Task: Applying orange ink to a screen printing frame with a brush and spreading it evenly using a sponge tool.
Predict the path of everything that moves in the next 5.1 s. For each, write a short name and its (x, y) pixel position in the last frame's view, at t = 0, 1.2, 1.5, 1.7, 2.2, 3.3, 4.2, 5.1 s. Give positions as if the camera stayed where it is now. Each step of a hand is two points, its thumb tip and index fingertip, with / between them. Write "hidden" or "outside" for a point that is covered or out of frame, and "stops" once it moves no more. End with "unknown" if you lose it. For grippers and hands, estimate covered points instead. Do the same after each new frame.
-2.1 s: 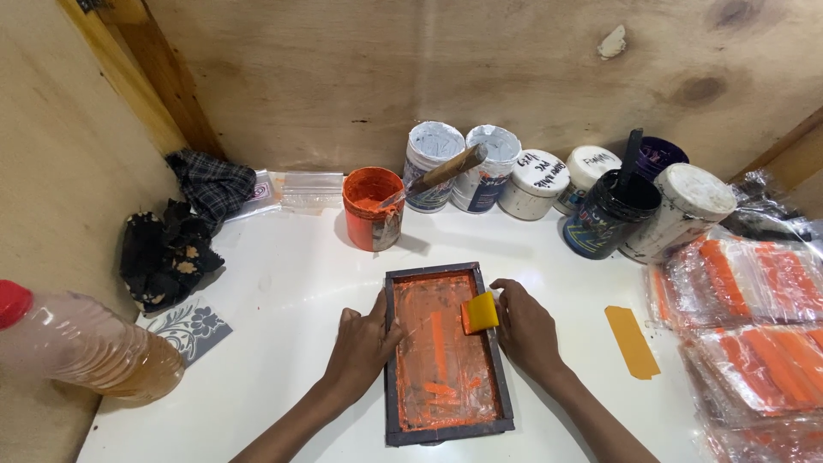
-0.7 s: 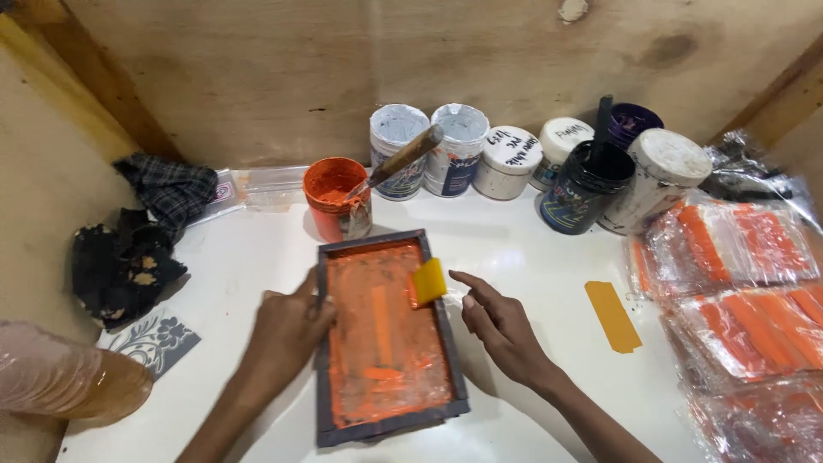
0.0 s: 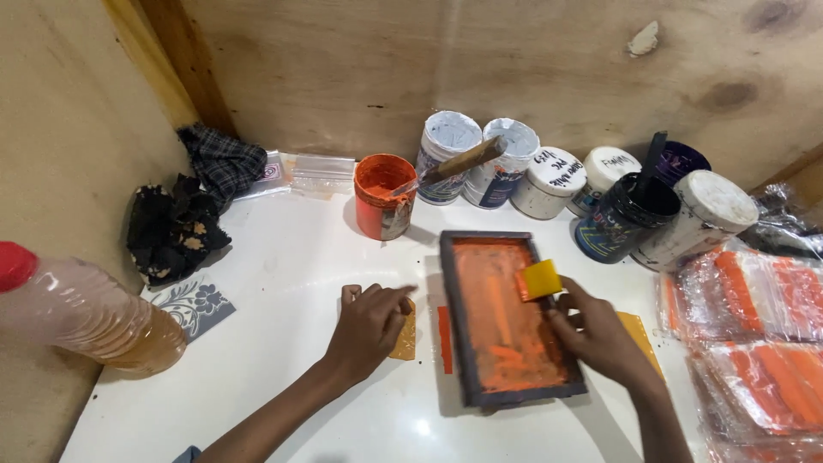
dark screen printing frame with orange mesh: (507, 316) (487, 334) (481, 336) (478, 338) stops
small yellow squeegee: (539, 280) (539, 280) (539, 280) (539, 280) (539, 280) (518, 296) (475, 284) (442, 373)
left hand: (392, 311)/(416, 294) (403, 325)/(425, 310) (404, 327)/(423, 311) (401, 327)/(420, 314) (398, 327)/(419, 316) (421, 318)/(422, 273) (428, 329)/(430, 270) (430, 325)/(426, 265)
right hand: (551, 311)/(543, 289) (529, 330)/(526, 307) (524, 331)/(520, 312) (521, 331)/(515, 312) (518, 333)/(512, 312) (522, 300)/(529, 292) (511, 280)/(505, 260) (488, 363)/(474, 359)

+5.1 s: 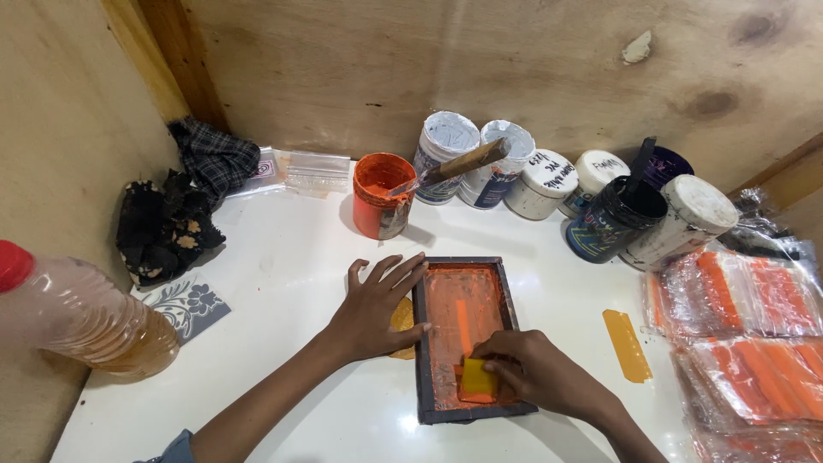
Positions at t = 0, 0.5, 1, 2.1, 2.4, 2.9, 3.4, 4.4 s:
small yellow squeegee: (478, 379) (473, 374) (467, 332) (460, 278) (460, 281) (502, 272) (503, 302) (538, 282)
left hand: (430, 326)/(425, 266) (429, 329)/(425, 266) (427, 328)/(426, 267) (427, 333)/(430, 269) (426, 333)/(431, 269) (427, 332)/(429, 269) (424, 308)/(408, 278) (431, 306)/(415, 276)
right hand: (488, 363)/(473, 359) (475, 374)/(471, 354) (469, 332)/(468, 318) (461, 276)/(463, 268) (460, 276)/(463, 268) (514, 263)/(517, 256) (507, 285)/(510, 267) (517, 283)/(516, 266)

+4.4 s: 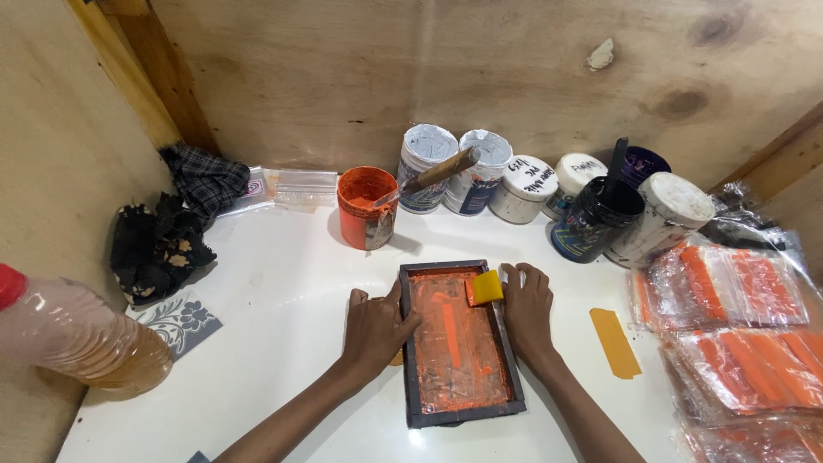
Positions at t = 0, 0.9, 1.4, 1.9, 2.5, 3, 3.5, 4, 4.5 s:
dark screen printing frame with orange mesh: (457, 341) (450, 335) (407, 326) (392, 307) (460, 340) (529, 312) (487, 337) (478, 341) (475, 341)
left hand: (416, 310)/(401, 282) (410, 302)/(397, 277) (367, 279)/(353, 262) (337, 256)/(322, 230) (414, 307)/(417, 263) (397, 324)/(405, 313) stops
right hand: (502, 285)/(502, 269) (500, 291)/(501, 270) (495, 287)/(494, 277) (480, 316)/(476, 300) (502, 326)/(498, 298) (576, 306)/(574, 284) (523, 321)/(523, 300) (511, 327)/(513, 306) (509, 327)/(512, 307)

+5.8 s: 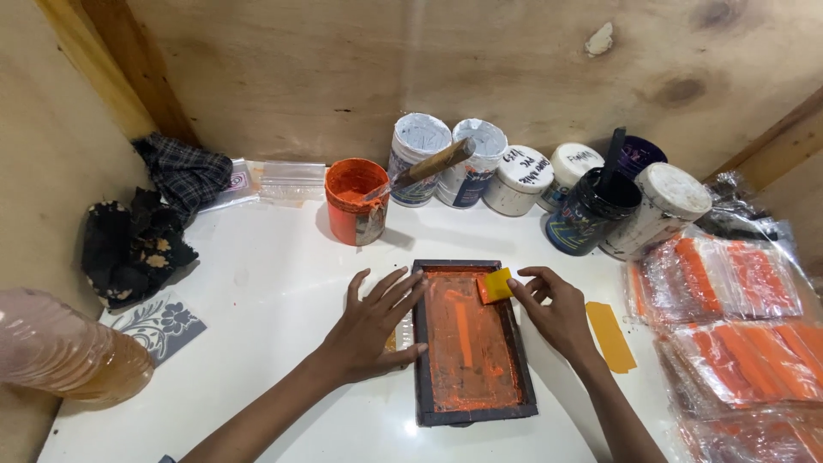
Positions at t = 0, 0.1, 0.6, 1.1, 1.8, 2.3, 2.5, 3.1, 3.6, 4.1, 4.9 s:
small yellow squeegee: (495, 286) (494, 286) (497, 277) (483, 272) (448, 294) (455, 333) (459, 350) (479, 347) (493, 295) stops
left hand: (425, 347)/(427, 284) (428, 350)/(428, 284) (427, 356)/(424, 283) (426, 355)/(423, 282) (424, 358)/(423, 287) (424, 354)/(420, 283) (425, 355)/(421, 282) (425, 356)/(421, 283) (389, 303)/(391, 293) (386, 310)/(401, 307) (389, 307)/(398, 310)
right hand: (511, 283)/(518, 275) (508, 278)/(514, 273) (504, 271)/(510, 272) (485, 272)/(494, 285) (466, 299)/(462, 296) (481, 343)/(467, 330) (481, 363)/(470, 345) (503, 351)/(492, 335) (511, 288)/(509, 270) (502, 312)/(512, 267) (504, 322)/(501, 296)

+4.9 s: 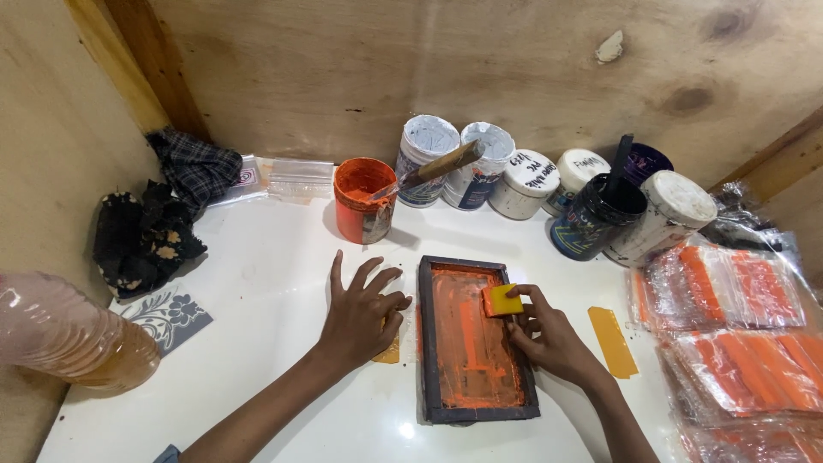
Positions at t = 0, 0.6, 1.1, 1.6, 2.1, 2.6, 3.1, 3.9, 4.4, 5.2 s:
dark screen printing frame with orange mesh: (476, 337) (477, 336) (479, 335) (486, 336) (555, 299) (502, 331) (496, 336) stops
small yellow squeegee: (502, 300) (504, 300) (506, 300) (511, 299) (581, 272) (530, 293) (523, 298) (521, 297) (524, 284) (492, 294)
left hand: (394, 306)/(403, 309) (393, 306)/(404, 309) (394, 305)/(404, 308) (400, 309)/(402, 309) (404, 321)/(405, 306) (403, 313)/(406, 301) (402, 313)/(404, 304) (453, 379)/(451, 318) (455, 391)/(457, 332) (461, 409)/(457, 333)
right hand: (508, 325)/(506, 298) (511, 324)/(509, 298) (512, 323)/(511, 300) (523, 327)/(518, 294) (586, 299)/(588, 262) (540, 319)/(537, 288) (535, 324)/(530, 293) (532, 298)/(540, 276) (533, 286)/(533, 265) (502, 305)/(497, 299)

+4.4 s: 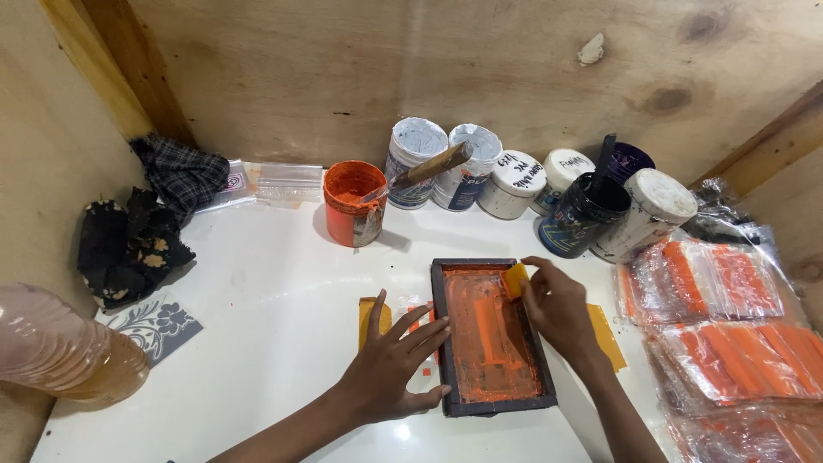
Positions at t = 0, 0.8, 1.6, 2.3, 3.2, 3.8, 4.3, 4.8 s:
small yellow squeegee: (514, 282) (483, 293) (488, 358) (518, 347) (489, 344) (481, 282) (516, 275) (510, 285)
left hand: (450, 389)/(450, 331) (455, 407)/(450, 331) (456, 419)/(449, 331) (455, 420)/(450, 331) (457, 418)/(451, 329) (458, 416)/(451, 328) (383, 311)/(383, 293) (397, 321)/(394, 301)
right hand: (523, 283)/(522, 263) (494, 303)/(488, 297) (511, 373)/(497, 352) (541, 345)/(530, 332) (495, 336)/(492, 320) (490, 275)/(487, 262) (529, 273)/(535, 259) (517, 277)/(523, 263)

